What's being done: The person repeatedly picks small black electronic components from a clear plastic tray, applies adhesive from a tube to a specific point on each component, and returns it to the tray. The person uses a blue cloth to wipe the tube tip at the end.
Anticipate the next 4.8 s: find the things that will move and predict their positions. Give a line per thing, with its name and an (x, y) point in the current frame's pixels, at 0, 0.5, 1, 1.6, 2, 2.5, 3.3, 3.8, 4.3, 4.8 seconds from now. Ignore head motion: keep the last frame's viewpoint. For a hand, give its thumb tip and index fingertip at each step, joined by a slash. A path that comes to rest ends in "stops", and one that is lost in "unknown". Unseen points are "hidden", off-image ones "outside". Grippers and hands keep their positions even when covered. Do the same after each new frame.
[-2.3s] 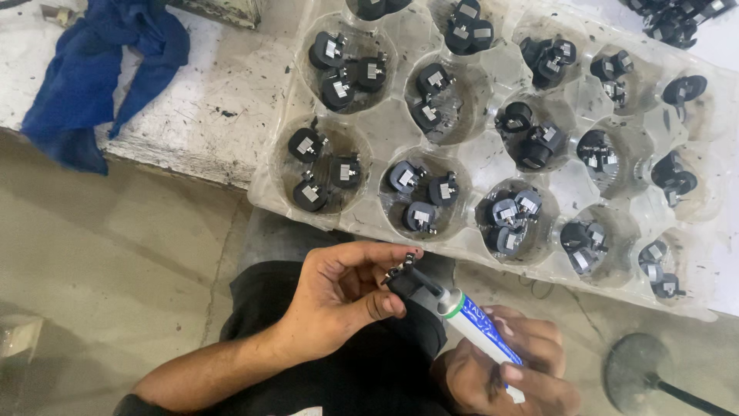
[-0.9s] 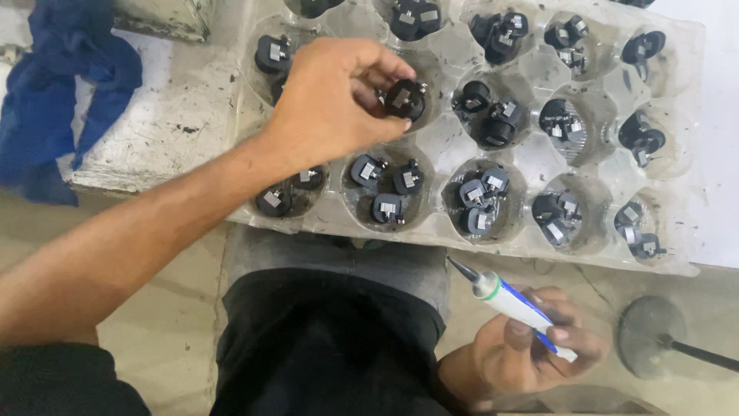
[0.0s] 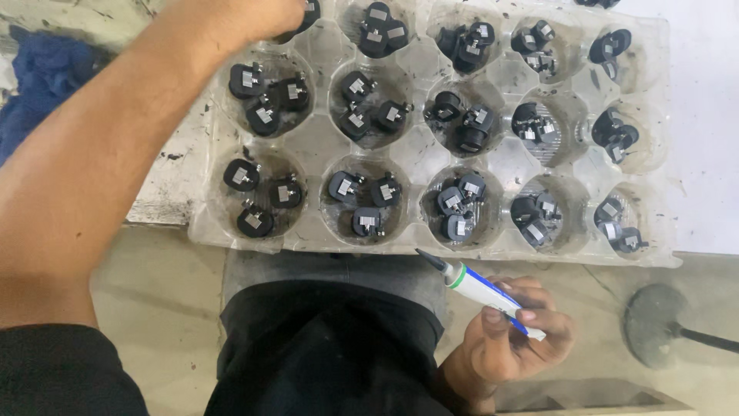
white and blue adhesive tube: (485, 294) (476, 293) (487, 292) (420, 296) (410, 292) (399, 305) (394, 313) (405, 303) (395, 308) (397, 306)
small black round component: hidden hidden outside (271, 234) (279, 245) (272, 257) (261, 270) (268, 284) (286, 285) (283, 282)
right hand: (493, 304)/(523, 315) (482, 302)/(512, 315) (488, 304)/(520, 310) (425, 305)/(461, 315) (420, 299)/(456, 311) (399, 307)/(426, 323) (394, 313)/(423, 334) (416, 311)/(450, 329) (401, 309)/(433, 330) (403, 306)/(432, 326)

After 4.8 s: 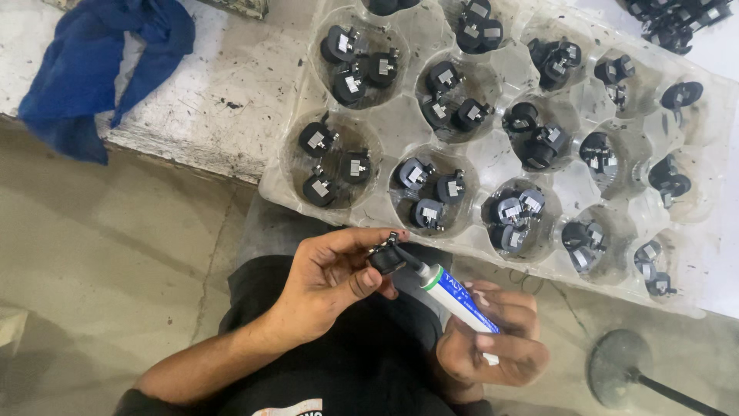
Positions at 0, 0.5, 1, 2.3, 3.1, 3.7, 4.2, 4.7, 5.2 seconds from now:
white and blue adhesive tube: (458, 303) (484, 312) (494, 313) (485, 302) (501, 308) (489, 313) (486, 319) (477, 319) (473, 322)
small black round component: (386, 257) (390, 250) hidden hidden outside outside outside hidden hidden
small black round component: (383, 5) (383, 5) (383, 5) outside (401, 246) (400, 250) (403, 252) (406, 247) (407, 247)
left hand: (375, 275)/(392, 234) (374, 267)/(386, 219) unknown
right hand: (465, 304)/(494, 330) (493, 315)/(529, 338) (498, 322)/(534, 342) (491, 310)/(523, 328) (502, 314)/(530, 332) (503, 313)/(518, 328) (496, 314)/(521, 343) (489, 318)/(517, 347) (479, 319)/(507, 346)

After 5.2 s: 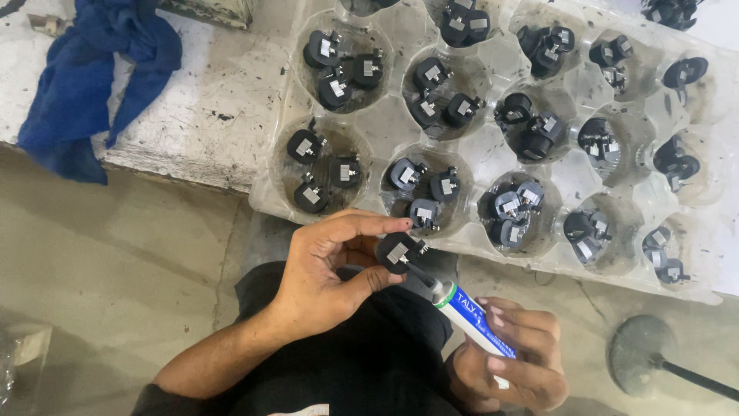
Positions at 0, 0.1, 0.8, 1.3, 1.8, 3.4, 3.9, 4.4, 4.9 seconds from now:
white and blue adhesive tube: (471, 322) (471, 323) (471, 324) (492, 326) (478, 316) (483, 320) (473, 305) (490, 297) (496, 297)
small black round component: (397, 252) (398, 252) (395, 249) (400, 261) (404, 268) hidden hidden hidden outside
small black round component: hidden hidden hidden hidden hidden hidden hidden outside (372, 229)
left hand: (393, 273)/(405, 226) (393, 273)/(405, 226) (394, 270)/(402, 221) (401, 283)/(411, 233) (397, 287)/(412, 242) unknown
right hand: (478, 319)/(507, 346) (477, 319)/(504, 345) (476, 317)/(502, 344) (517, 317)/(542, 350) (490, 309)/(521, 342) (488, 326)/(524, 348) (480, 313)/(512, 334) (497, 307)/(529, 326) (501, 292)/(532, 317)

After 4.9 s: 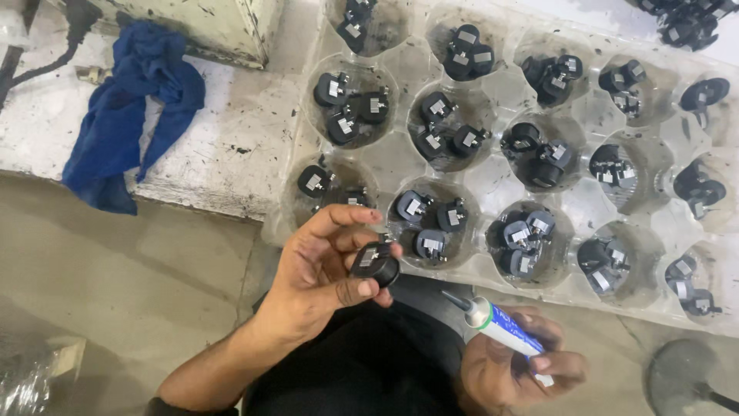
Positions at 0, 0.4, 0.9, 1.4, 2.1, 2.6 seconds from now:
white and blue adhesive tube: (506, 330) (498, 346) (486, 347) (479, 351) (480, 354) (488, 363)
small black round component: (375, 265) (392, 285) (402, 277) (407, 277) (405, 277) (412, 300)
left hand: (379, 291)/(380, 224) (404, 298)/(403, 264) (399, 292)/(406, 250) (400, 295)/(413, 252) (402, 296)/(410, 251) (413, 321)/(418, 268)
right hand: (510, 326)/(543, 352) (511, 330)/(527, 361) (492, 342)/(533, 376) (492, 359)/(514, 380) (489, 379)/(515, 383) (498, 351)/(536, 391)

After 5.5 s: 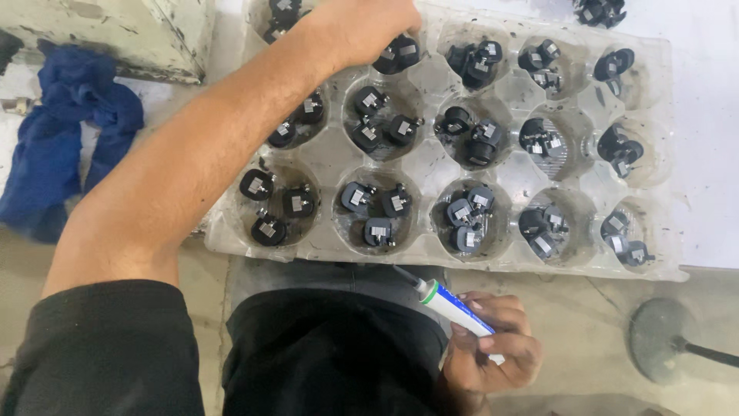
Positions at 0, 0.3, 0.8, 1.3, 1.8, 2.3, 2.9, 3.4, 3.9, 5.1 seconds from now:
white and blue adhesive tube: (455, 310) (461, 310) (475, 299) (432, 308) (420, 307) (420, 313) (420, 313) (427, 315) (424, 312) (470, 324)
small black round component: hidden (389, 34) (318, 181) (311, 249) (309, 251) (310, 253) (309, 256) (331, 278) (329, 276) (374, 27)
left hand: (388, 36)/(410, 29) (380, 32)/(421, 7) (329, 207)/(276, 179) (334, 267)/(329, 230) (332, 271)/(330, 225) (334, 275)/(332, 228) (338, 280)/(333, 231) (346, 301)/(354, 254) (338, 299)/(350, 254) (363, 36)/(356, 28)
right hand: (462, 316)/(491, 336) (467, 317)/(498, 338) (480, 304)/(512, 321) (440, 304)/(471, 323) (427, 302)/(454, 326) (430, 306)/(451, 332) (427, 309)/(452, 333) (441, 305)/(471, 338) (430, 305)/(456, 335) (470, 323)/(501, 350)

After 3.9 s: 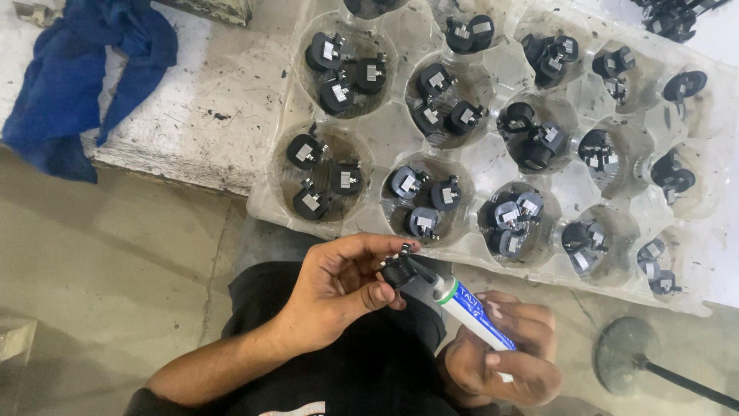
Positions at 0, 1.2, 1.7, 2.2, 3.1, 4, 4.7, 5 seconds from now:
white and blue adhesive tube: (472, 315) (515, 334) (505, 316) (511, 317) (497, 325) (477, 326) (478, 330) (481, 333)
small black round component: (398, 269) outside hidden hidden (462, 2) stops
small black round component: (458, 37) (458, 37) (458, 37) (448, 97) (420, 264) (408, 258) (411, 255) (415, 257)
left hand: (389, 290)/(404, 244) (435, 6)/outside (457, 26)/(444, 2) (482, 41)/(467, 10) (418, 281)/(418, 233) (400, 276)/(417, 231) (407, 277)/(420, 230) (413, 279)/(423, 231)
right hand: (480, 309)/(506, 345) (515, 333)/(545, 366) (504, 317)/(537, 346) (513, 321)/(539, 346) (503, 323)/(542, 351) (474, 339)/(498, 353) (478, 329)/(498, 357) (491, 333)/(506, 361)

